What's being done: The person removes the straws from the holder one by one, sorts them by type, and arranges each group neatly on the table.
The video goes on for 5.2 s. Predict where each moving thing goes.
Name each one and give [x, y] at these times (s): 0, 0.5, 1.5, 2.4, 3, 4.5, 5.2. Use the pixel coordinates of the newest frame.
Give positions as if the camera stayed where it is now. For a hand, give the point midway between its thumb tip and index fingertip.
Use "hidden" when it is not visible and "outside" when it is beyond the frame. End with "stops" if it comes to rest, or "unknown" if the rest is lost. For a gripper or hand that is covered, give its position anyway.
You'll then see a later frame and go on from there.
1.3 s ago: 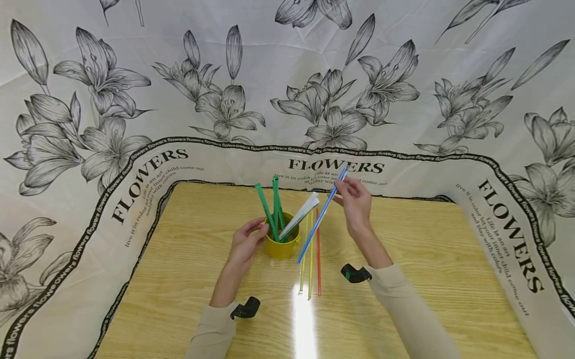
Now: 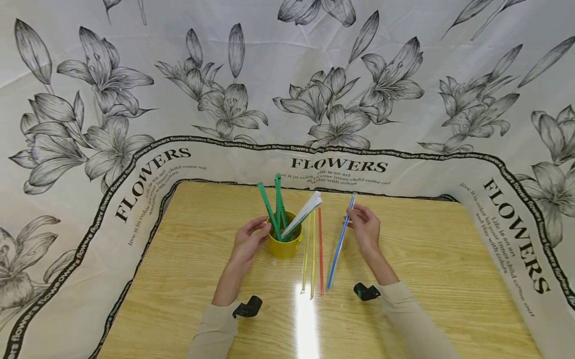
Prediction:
blue straw: [341, 242] [335, 246] [323, 251] stops
right hand: [357, 207] [351, 211] [332, 215] [333, 215] [337, 207] [320, 212] [321, 208]

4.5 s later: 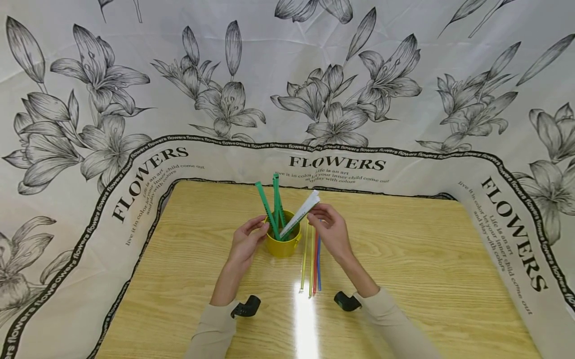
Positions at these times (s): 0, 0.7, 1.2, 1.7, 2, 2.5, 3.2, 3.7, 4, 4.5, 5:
green wrapped straw: hidden [299, 217] [304, 214] [315, 209] [320, 209] [331, 219] [341, 232] [348, 238] [350, 243] [350, 246] [349, 248]
right hand: [318, 211] [319, 207] [333, 197] [350, 189] [356, 188] [362, 198] [367, 208] [366, 212] [365, 215] [363, 218] [359, 222]

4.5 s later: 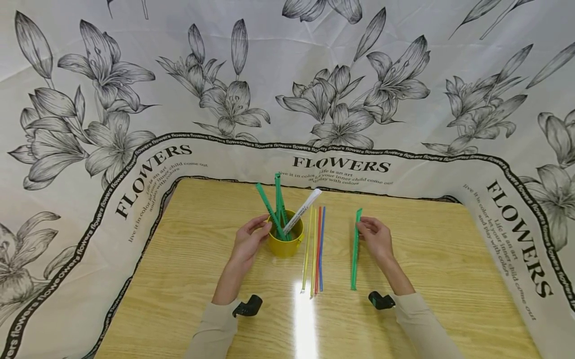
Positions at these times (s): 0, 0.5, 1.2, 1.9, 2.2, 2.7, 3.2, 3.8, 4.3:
right hand: [367, 220] [363, 223] [361, 227] [361, 221] [360, 215] [352, 208] [336, 203] [319, 202] [322, 200]

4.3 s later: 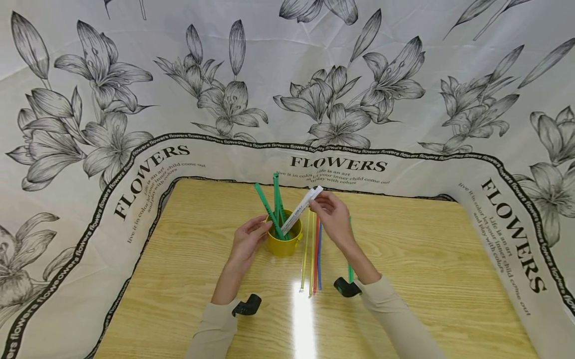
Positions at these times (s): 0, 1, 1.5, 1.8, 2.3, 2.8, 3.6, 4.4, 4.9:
white paper-wrapped straw: [303, 209] [327, 209] [342, 212] [349, 220] [357, 233] [365, 241] [363, 249] [357, 251] [357, 252]
right hand: [320, 199] [357, 188] [371, 188] [375, 194] [380, 204] [381, 211] [375, 219] [366, 223] [364, 223]

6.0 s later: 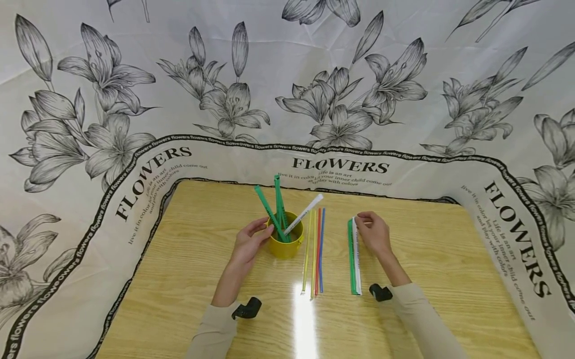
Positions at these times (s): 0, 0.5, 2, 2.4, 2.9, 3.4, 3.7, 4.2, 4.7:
white paper-wrapped straw: [304, 214] [304, 214] [304, 215] [308, 212] [320, 207] [334, 207] [340, 209] [347, 223] [353, 232]
right hand: [365, 216] [358, 210] [318, 211] [323, 203] [343, 191] [362, 186] [367, 187] [372, 199] [374, 205]

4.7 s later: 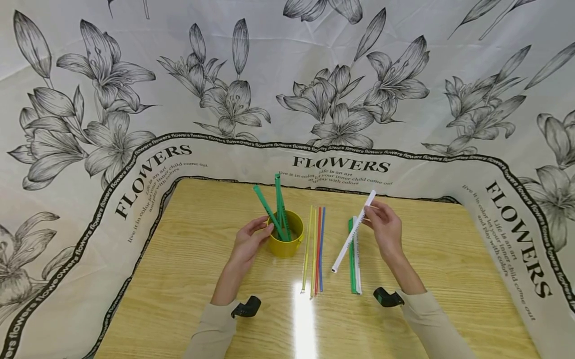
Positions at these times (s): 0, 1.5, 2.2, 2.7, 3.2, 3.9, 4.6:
white paper-wrapped straw: [354, 231] [366, 253] [362, 255] [362, 256] [364, 250] stops
right hand: [375, 205] [374, 224] [371, 227] [370, 220] [365, 210] [344, 199] [318, 197]

